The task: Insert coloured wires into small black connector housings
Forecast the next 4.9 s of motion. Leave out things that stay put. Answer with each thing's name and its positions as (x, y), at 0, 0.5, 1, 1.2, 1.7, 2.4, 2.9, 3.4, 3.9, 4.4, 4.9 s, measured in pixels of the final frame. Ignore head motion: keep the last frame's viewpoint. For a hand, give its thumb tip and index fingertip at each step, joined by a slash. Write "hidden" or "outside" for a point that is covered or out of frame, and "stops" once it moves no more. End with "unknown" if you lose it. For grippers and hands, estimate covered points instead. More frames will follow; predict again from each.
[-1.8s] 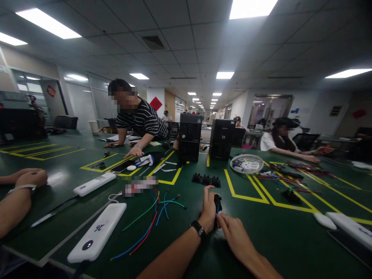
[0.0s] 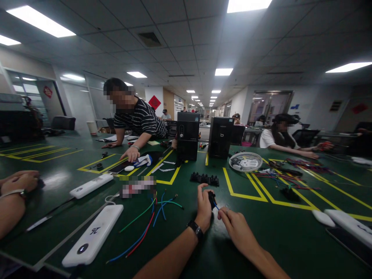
black connector housing: (212, 200) (212, 199) (211, 198) (211, 198) (212, 199) (212, 197) (214, 200) (212, 197) (193, 187) (221, 208) (226, 208)
short blue wire: (217, 207) (214, 207) (217, 207) (216, 206) (218, 205) (217, 205) (214, 207) (216, 205) (210, 213) (226, 201) (227, 203)
left hand: (208, 191)/(207, 187) (208, 190)/(207, 186) (208, 189)/(208, 185) (208, 189)/(208, 185) (208, 189)/(209, 185) (208, 188)/(207, 184) (212, 189)/(211, 185) (209, 188)/(209, 183) (191, 178)/(189, 175) (216, 193)/(219, 194) (221, 198)/(220, 192)
right hand: (221, 210)/(219, 221) (216, 213)/(215, 224) (221, 211)/(219, 221) (220, 211)/(218, 220) (223, 208)/(221, 217) (220, 208)/(219, 218) (215, 213)/(214, 225) (220, 208)/(219, 221) (215, 217)/(215, 231) (222, 214)/(223, 203) (224, 213)/(227, 207)

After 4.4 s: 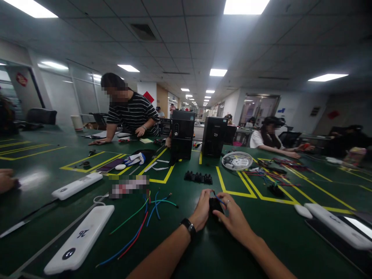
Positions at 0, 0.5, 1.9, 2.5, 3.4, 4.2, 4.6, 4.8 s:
black connector housing: (214, 205) (220, 205) (217, 181) stops
short blue wire: (219, 198) (220, 200) (178, 188) (154, 203) hidden hidden hidden hidden
bunch of coloured wires: (153, 204) (153, 204) (153, 204) (153, 204) (147, 206) (150, 207) (126, 210) (128, 213)
left hand: (210, 191)/(213, 192) (215, 195)/(213, 190) (231, 222)/(234, 220) (234, 230)/(232, 226) (231, 227)/(233, 226) (238, 240)/(237, 234) (234, 235)/(238, 233) (234, 237)/(238, 234)
right hand: (216, 211)/(216, 200) (218, 209)/(220, 204) (178, 193)/(182, 200) (157, 207)/(162, 202) (162, 206)/(165, 203) (171, 207)/(171, 210) (137, 200)/(154, 197) (146, 205)/(153, 197)

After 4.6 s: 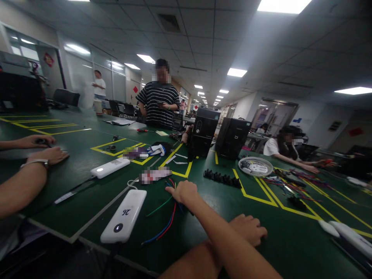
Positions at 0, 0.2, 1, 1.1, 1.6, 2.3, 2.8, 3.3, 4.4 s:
bunch of coloured wires: (174, 198) (176, 202) (232, 209) (256, 216) (332, 241) stops
black connector housing: (296, 203) (296, 203) (296, 203) (296, 203) (296, 203) (296, 203) (295, 201) (262, 191) (239, 210)
long blue wire: (166, 226) (165, 225) (264, 254) (284, 264) hidden hidden hidden hidden hidden
long red wire: (173, 215) (177, 218) (255, 233) (271, 236) outside stops
left hand: (261, 238)/(264, 237) (261, 240)/(264, 238) outside outside outside outside outside (247, 201)/(245, 201) (248, 201)/(250, 202)
right hand: (167, 190)/(180, 190) (174, 196)/(178, 189) (236, 213)/(232, 211) (260, 221)/(255, 220) (312, 227)/(304, 222) (322, 237)/(316, 235) (300, 206)/(300, 200) (271, 197)/(269, 191) (332, 251)/(328, 249)

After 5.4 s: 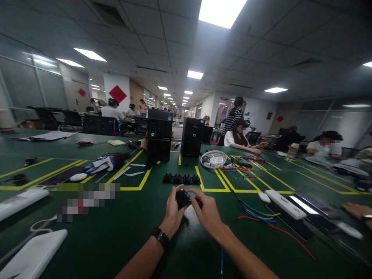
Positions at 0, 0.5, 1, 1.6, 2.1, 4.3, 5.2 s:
black connector housing: (183, 199) (187, 200) (188, 203) (191, 205) (192, 206) (184, 197) (182, 195)
long blue wire: (221, 252) (228, 260) (233, 265) (238, 267) (235, 255) (189, 203) (190, 200)
left hand: (177, 187)/(183, 186) (181, 187)/(186, 187) (183, 188)/(187, 188) (189, 191)/(191, 190) (190, 192)/(191, 191) (177, 183)/(179, 185) (178, 186)/(176, 183)
right hand: (194, 198)/(189, 191) (196, 205)/(190, 198) (198, 206)/(192, 199) (196, 205)/(192, 199) (197, 205)/(190, 202) (191, 207)/(187, 213) (195, 200)/(193, 210)

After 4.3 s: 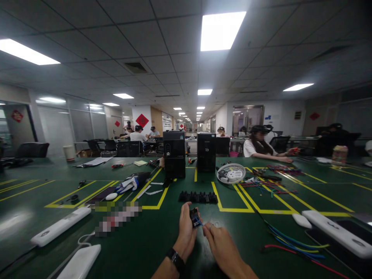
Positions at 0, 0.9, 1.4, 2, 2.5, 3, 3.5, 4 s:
black connector housing: (195, 218) (194, 216) (194, 216) (188, 213) (204, 227) (221, 220) (222, 198) (220, 197)
long blue wire: (202, 225) (202, 221) (203, 221) (201, 224) (206, 219) (245, 268) (240, 226) (239, 227)
left hand: (188, 203)/(191, 204) (189, 205)/(188, 202) (191, 206)/(191, 203) (180, 202)/(181, 200) (197, 211)/(202, 211) (197, 209)/(198, 207) (192, 208)/(193, 204) (194, 211)/(195, 206)
right hand: (203, 229)/(200, 236) (207, 221)/(206, 233) (208, 221)/(207, 233) (205, 229)/(204, 242) (206, 233)/(207, 229) (225, 225)/(222, 220) (225, 201)/(223, 199) (224, 201)/(221, 199)

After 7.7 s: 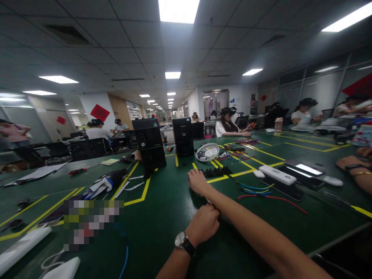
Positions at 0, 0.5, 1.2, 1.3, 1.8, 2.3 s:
black connector housing: (194, 173) (192, 181) (189, 197) (191, 197) (181, 191) (183, 188)
long red wire: (274, 198) (274, 198) (285, 201) (285, 200) (236, 202) (228, 204)
left hand: (218, 222)/(225, 222) (188, 193)/(192, 191) (189, 201)/(186, 193) (190, 202)/(189, 192) (191, 195)/(183, 188) (181, 186)/(182, 186)
right hand: (190, 181)/(188, 177) (188, 186)/(187, 178) (244, 196)/(234, 195) (247, 199)/(238, 199) (196, 185)/(194, 190) (193, 195)/(193, 201)

